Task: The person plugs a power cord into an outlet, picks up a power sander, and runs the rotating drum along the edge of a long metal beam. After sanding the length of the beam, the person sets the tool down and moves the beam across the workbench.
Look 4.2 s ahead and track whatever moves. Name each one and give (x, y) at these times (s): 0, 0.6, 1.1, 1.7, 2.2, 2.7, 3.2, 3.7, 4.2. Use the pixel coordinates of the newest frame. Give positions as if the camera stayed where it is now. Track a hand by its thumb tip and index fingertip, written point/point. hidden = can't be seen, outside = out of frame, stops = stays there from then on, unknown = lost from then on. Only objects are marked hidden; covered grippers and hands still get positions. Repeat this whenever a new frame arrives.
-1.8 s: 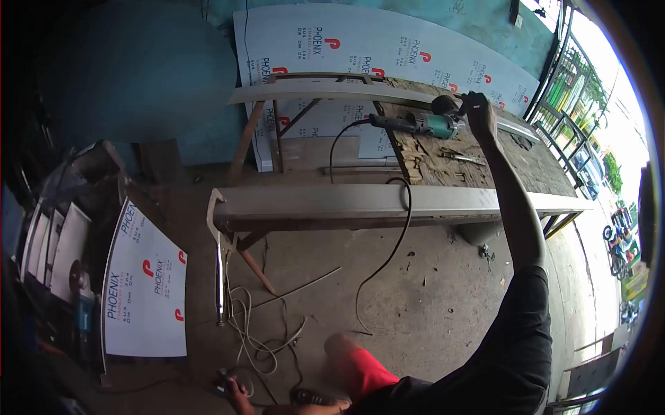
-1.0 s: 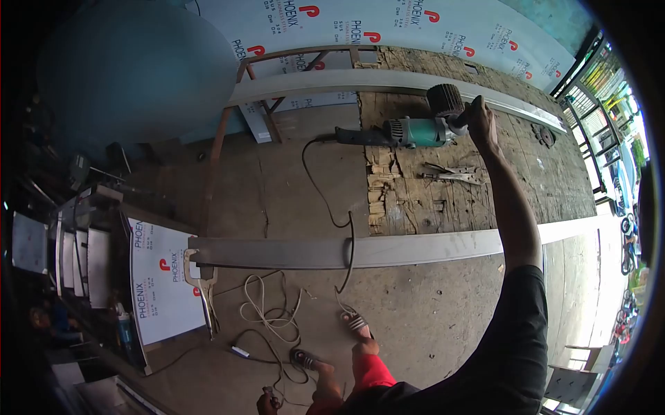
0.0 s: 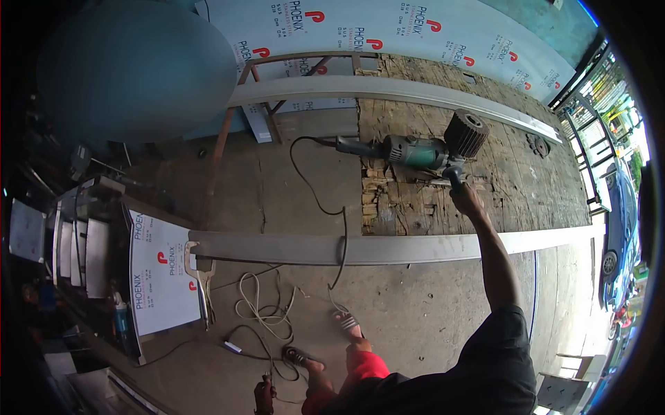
green drum power sander: (418, 154) (419, 154) (413, 154) (424, 161) (433, 164) (438, 165) (447, 163) (441, 165) (426, 165)
left hand: (267, 376)/(270, 382) (270, 380)/(272, 384) (265, 385)/(269, 388) (267, 380)/(271, 386) (273, 378)/(274, 384) (267, 376)/(271, 379) (281, 375)/(284, 380) stops
right hand: (452, 189)/(452, 181) (447, 196)/(462, 184) (342, 142)/(348, 139) (349, 168)/(356, 165) (368, 195)/(375, 188) (386, 203)/(392, 195) (411, 213)/(418, 205) (403, 220)/(408, 208) (376, 218)/(378, 207)

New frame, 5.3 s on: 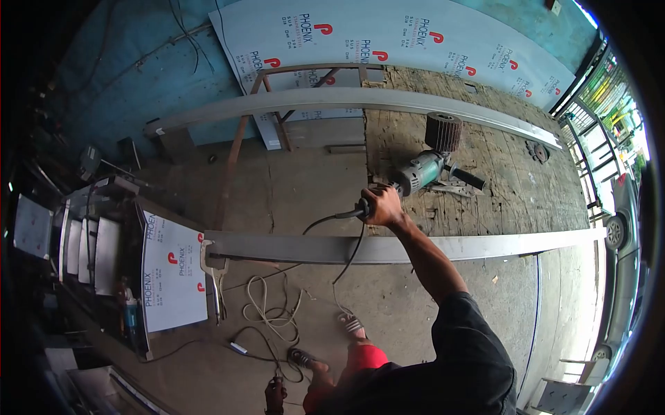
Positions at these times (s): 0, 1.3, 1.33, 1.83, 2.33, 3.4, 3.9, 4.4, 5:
green drum power sander: (422, 170) (441, 171) (443, 169) (452, 173) (470, 195) (375, 343) (367, 340) (355, 346) (348, 351)
power cord with black plug: (277, 382) (275, 381) (274, 380) (273, 376) (256, 376) hidden hidden (229, 347) (240, 341)
left hand: (279, 376)/(281, 380) (274, 376)/(277, 381) (274, 376)/(277, 381) (274, 372)/(276, 379) (256, 372)/(260, 378) (237, 353)/(231, 351) (240, 347)/(235, 346) (232, 345)/(228, 347) (242, 340)/(242, 340)
right hand: (360, 206)/(367, 197) (407, 194)/(417, 198) (415, 191)/(424, 195) (478, 160)/(479, 161) (566, 179)/(570, 177) (403, 360)/(406, 358) (384, 350)/(390, 352) (369, 356)/(376, 360) (359, 360)/(365, 362)

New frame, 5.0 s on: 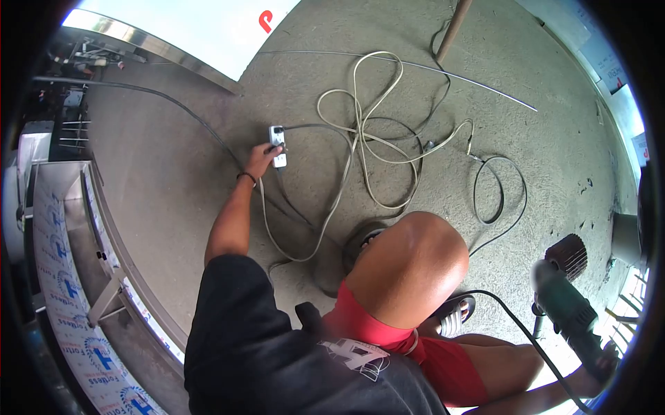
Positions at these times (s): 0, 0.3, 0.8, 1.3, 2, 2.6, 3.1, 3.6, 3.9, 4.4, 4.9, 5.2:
green drum power sander: (565, 303) (565, 307) (564, 306) (562, 306) (572, 305) (560, 296) (558, 289) (557, 286) stops
power cord with black plug: (273, 149) (268, 154) (265, 161) (266, 153) (268, 155) (271, 156) (271, 157) (273, 157) (270, 157) (299, 158) (325, 163) (327, 164)
white power strip: (277, 146) (275, 148) (274, 148) (275, 148) (272, 148) (275, 148) (275, 148) (275, 148) (275, 149) (311, 150) (338, 158) (339, 158)
left hand: (282, 147)/(278, 151) (273, 150)/(266, 151) (269, 153)/(260, 159) (272, 157)/(268, 158) (276, 150)/(267, 150) (275, 138)/(270, 154) (277, 158)/(268, 159) (278, 153)/(267, 155) (273, 143)/(264, 158) (302, 156)/(293, 155) (327, 169)/(319, 160) (331, 166)/(323, 163)

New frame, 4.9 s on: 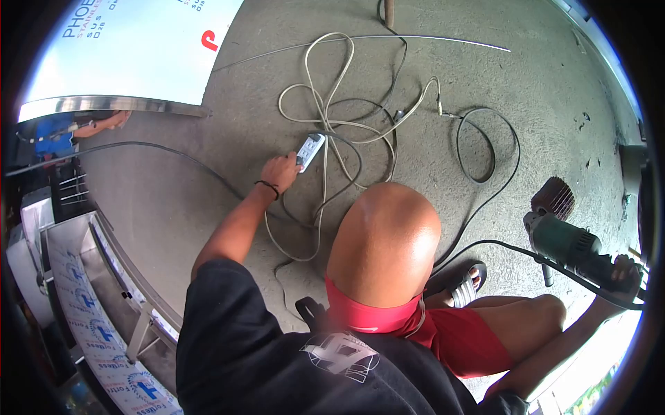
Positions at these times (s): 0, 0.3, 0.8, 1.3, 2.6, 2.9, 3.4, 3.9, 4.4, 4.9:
green drum power sander: (565, 243) (565, 240) (566, 246) (590, 252) hidden hidden hidden hidden hidden hidden
power cord with black plug: (296, 161) (297, 161) (299, 162) (315, 164) hidden hidden hidden hidden hidden hidden
left hand: (300, 166)/(291, 159) (305, 162)/(296, 161) (304, 168)/(289, 155) (306, 130)/(293, 128) unknown

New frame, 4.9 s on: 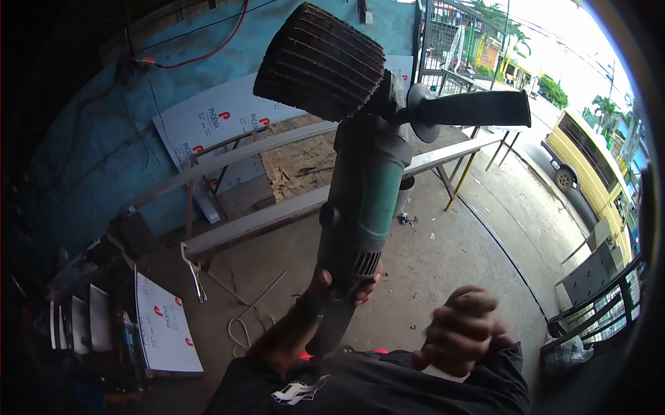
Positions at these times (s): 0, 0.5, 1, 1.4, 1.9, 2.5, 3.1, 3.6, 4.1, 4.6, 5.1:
green drum power sander: (364, 192) (371, 238) (381, 283) (396, 293) (402, 303) (402, 310) (396, 307) (394, 307) (393, 307) (398, 310) (406, 308)
left hand: (311, 270)/(377, 243) (316, 260)/(372, 273) (338, 332)/(332, 302) (340, 335)/(344, 307) (345, 348)/(359, 324) (344, 353)/(357, 331) (345, 349)/(346, 319) (346, 348)/(341, 317) (342, 345)/(334, 306) (368, 343)/(346, 311) (380, 336)/(360, 297)
right hand: (413, 356)/(429, 346) (427, 137)/(438, 158) (420, 209)/(422, 224) (439, 222)/(440, 238) (458, 235)/(459, 251) (457, 238)/(462, 260) (450, 237)/(452, 254) (445, 237)/(447, 253) (439, 227)/(443, 243) (437, 230)/(439, 243) (443, 231)/(443, 244)

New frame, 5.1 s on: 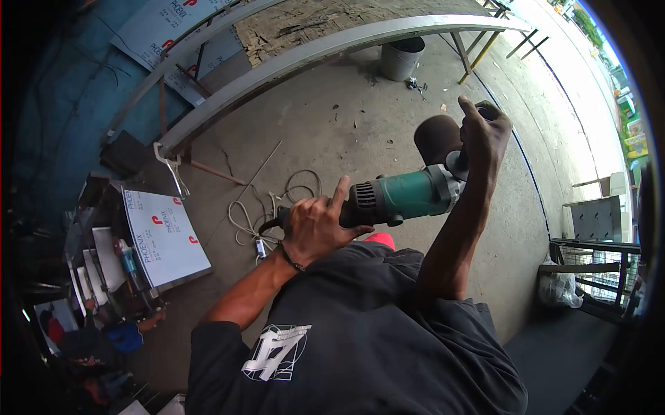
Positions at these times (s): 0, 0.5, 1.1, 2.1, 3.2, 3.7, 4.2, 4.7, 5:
green drum power sander: (406, 196) (409, 187) (383, 128) (350, 53) (392, 40) stops
left hand: (370, 230)/(345, 174) (376, 219)/(346, 158) (355, 171)/(326, 106) (322, 97)/(304, 79) (372, 72)/(342, 57) (366, 67)/(346, 45) (344, 72)/(375, 62) (344, 68)/(368, 61) (342, 70)/(368, 65)
right hand: (465, 95)/(465, 114) (465, 92)/(466, 112) (425, 45)/(430, 61) outside outside stops

